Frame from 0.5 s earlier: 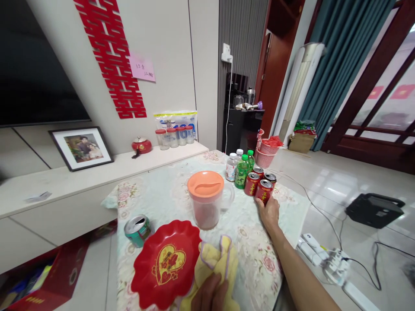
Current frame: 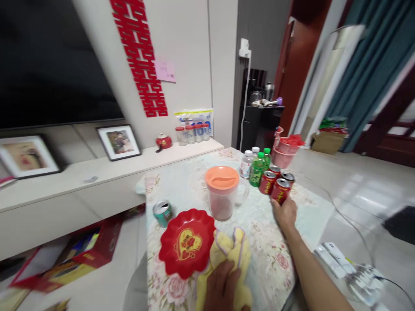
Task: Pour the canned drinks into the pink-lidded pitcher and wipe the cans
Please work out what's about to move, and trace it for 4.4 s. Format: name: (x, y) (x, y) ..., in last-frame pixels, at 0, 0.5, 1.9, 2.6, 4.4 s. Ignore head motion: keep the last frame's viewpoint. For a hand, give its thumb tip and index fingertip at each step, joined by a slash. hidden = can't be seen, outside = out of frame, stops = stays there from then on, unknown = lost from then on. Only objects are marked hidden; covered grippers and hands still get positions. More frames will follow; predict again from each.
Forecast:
yellow cloth: (227, 263) (227, 278) stops
teal drink can: (163, 213) (163, 213) (183, 227) (184, 227) (186, 226)
left hand: (249, 301)/(238, 272) (192, 265)/(183, 246) (189, 232)/(179, 215) stops
right hand: (274, 198)/(281, 198) (283, 208)/(287, 205) (280, 207)/(281, 206) (259, 206)/(260, 201) (226, 178)/(234, 183)

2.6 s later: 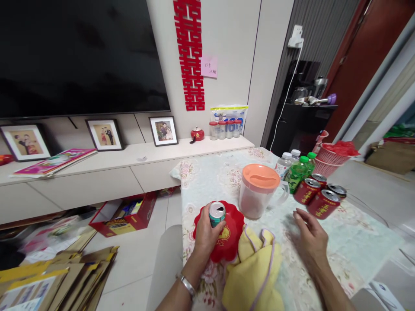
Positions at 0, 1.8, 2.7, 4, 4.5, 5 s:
clear pitcher with pink lid: (257, 191) (259, 195) (251, 200) (243, 199) stops
right hand: (297, 214)/(297, 209) (269, 177)/(275, 183) (250, 186)/(252, 185) (238, 187)/(242, 187) (236, 187)/(239, 186) (231, 187)/(235, 187)

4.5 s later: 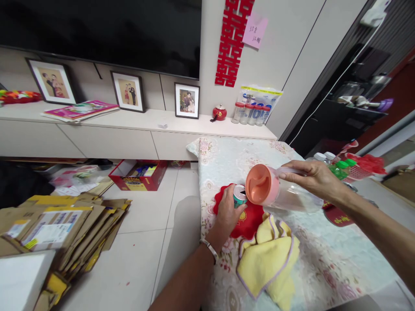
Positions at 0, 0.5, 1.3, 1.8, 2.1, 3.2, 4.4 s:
right hand: (280, 176)/(277, 176) (276, 175)/(275, 176) (271, 174)/(273, 176) stops

